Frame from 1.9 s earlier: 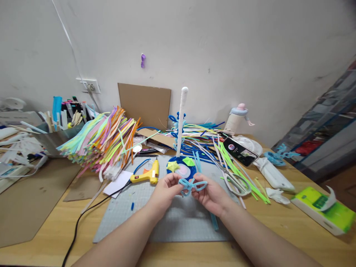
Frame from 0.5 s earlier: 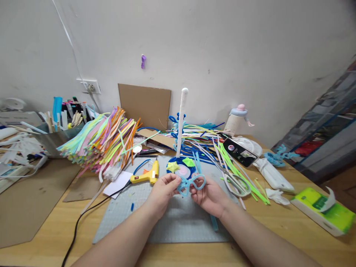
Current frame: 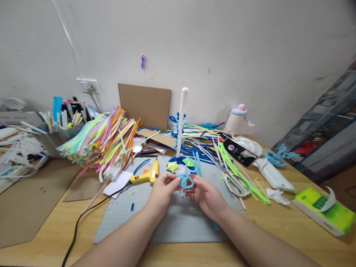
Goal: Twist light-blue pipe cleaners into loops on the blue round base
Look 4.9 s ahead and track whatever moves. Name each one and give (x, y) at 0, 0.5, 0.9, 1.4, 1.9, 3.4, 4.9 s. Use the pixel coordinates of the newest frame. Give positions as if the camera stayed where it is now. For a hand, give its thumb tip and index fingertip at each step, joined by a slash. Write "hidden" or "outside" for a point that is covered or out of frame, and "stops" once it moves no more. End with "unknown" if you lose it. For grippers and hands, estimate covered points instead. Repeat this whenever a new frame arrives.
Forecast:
left hand: (182, 179)/(178, 180) (187, 183)/(182, 182) (185, 181)/(182, 187) (187, 184)/(182, 188) (187, 185)/(184, 183) (185, 181)/(186, 184) (188, 183)/(186, 186)
right hand: (191, 178)/(187, 178) (187, 182)/(186, 185) (187, 183)/(188, 188) (186, 184)/(186, 186) (187, 183)/(183, 180) (198, 181)/(190, 180) (191, 182)/(192, 184)

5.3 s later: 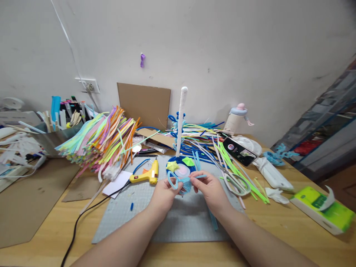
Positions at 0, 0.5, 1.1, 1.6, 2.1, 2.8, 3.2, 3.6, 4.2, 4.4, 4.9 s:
looped light-blue pipe cleaner piece: (184, 182) (182, 181) (182, 182) (182, 182) (187, 191) (185, 196) (187, 198) (183, 189) (186, 186) (186, 186) (184, 183)
left hand: (188, 182)/(185, 184) (186, 182)/(186, 182) (184, 182)/(184, 183) (184, 182)/(183, 185) (179, 188)/(189, 184) (185, 183)/(184, 187) (189, 187)/(186, 190) (183, 184)/(183, 185) (181, 189)/(187, 187) (181, 189)/(187, 186) (180, 183)/(182, 181)
right hand: (192, 178)/(192, 179) (190, 182)/(191, 183) (190, 179)/(190, 181) (189, 180)/(189, 180) (189, 180)/(186, 180) (191, 177)/(189, 176) (191, 178)/(190, 181) (191, 179)/(190, 184) (193, 195)/(193, 197) (192, 191)/(190, 194) (190, 192)/(191, 195)

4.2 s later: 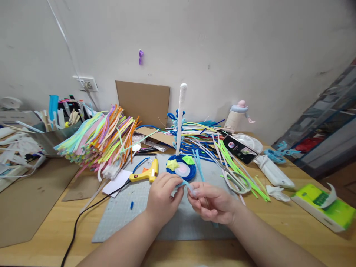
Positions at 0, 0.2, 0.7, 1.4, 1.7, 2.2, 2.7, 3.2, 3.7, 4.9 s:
looped light-blue pipe cleaner piece: (185, 185) (186, 184) (183, 182) (188, 200) (188, 199) (187, 198) (187, 198) (186, 198) (182, 196) (185, 196)
left hand: (181, 188)/(187, 185) (181, 187)/(186, 185) (180, 182)/(182, 180) (189, 187)/(186, 189) (187, 187)/(184, 188) (188, 186)/(185, 188) (188, 186)/(184, 187) (187, 188)/(184, 183) (185, 185)/(182, 180) (185, 185)/(186, 187)
right hand: (193, 193)/(193, 196) (192, 189)/(189, 193) (190, 191)/(190, 194) (185, 187)/(189, 188) (185, 187)/(188, 189) (185, 186)/(186, 181) (185, 186)/(184, 183) (186, 186)/(182, 185) (185, 185)/(183, 180) (192, 187)/(189, 189)

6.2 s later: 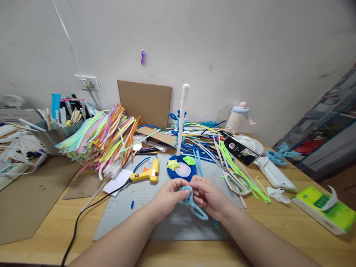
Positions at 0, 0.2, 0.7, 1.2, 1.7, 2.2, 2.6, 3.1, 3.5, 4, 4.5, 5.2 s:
looped light-blue pipe cleaner piece: (190, 200) (191, 199) (191, 197) (190, 201) (187, 199) (189, 201) (189, 201) (190, 201) (189, 201) (190, 202) (184, 186) (183, 186)
left hand: (193, 191)/(192, 190) (191, 191)/(192, 189) (189, 186)/(190, 187) (189, 186)/(194, 192) (188, 187)/(191, 193) (192, 191)/(193, 196) (193, 195)/(193, 198) (195, 196)/(190, 195) (194, 193)/(192, 196) (193, 192)/(192, 195) (190, 185)/(189, 189) (187, 179)/(185, 181)
right hand: (190, 182)/(196, 188) (191, 182)/(197, 188) (192, 179)/(198, 185) (192, 181)/(197, 188) (194, 179)/(197, 185) (195, 179)/(198, 185) (197, 178)/(199, 184) (197, 176)/(200, 183) (195, 178)/(198, 184) (194, 178)/(196, 183) (189, 180)/(191, 184) (187, 183)/(191, 186)

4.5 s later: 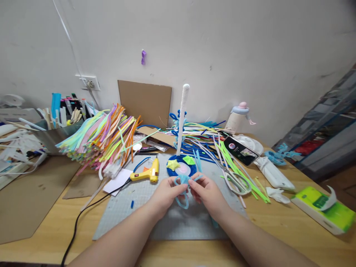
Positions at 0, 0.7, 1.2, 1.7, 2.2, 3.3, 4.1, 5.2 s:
looped light-blue pipe cleaner piece: (184, 185) (183, 186) (186, 186) (186, 188) (185, 182) (181, 178) (182, 179) (181, 189)
left hand: (190, 185)/(189, 189) (187, 179)/(185, 180) (184, 178)/(182, 180) (187, 181)/(184, 184) (188, 183)/(185, 182) (181, 175)/(183, 180) (184, 177)/(186, 184) (188, 188)/(188, 191)
right hand: (189, 180)/(191, 184) (187, 182)/(191, 186) (190, 179)/(192, 185) (189, 179)/(192, 185) (191, 179)/(191, 179) (197, 174)/(191, 174) (188, 182)/(188, 181) (189, 180)/(191, 185)

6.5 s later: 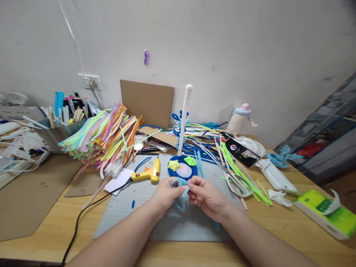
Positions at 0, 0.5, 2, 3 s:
looped light-blue pipe cleaner piece: (181, 187) (179, 185) (180, 196) (182, 193)

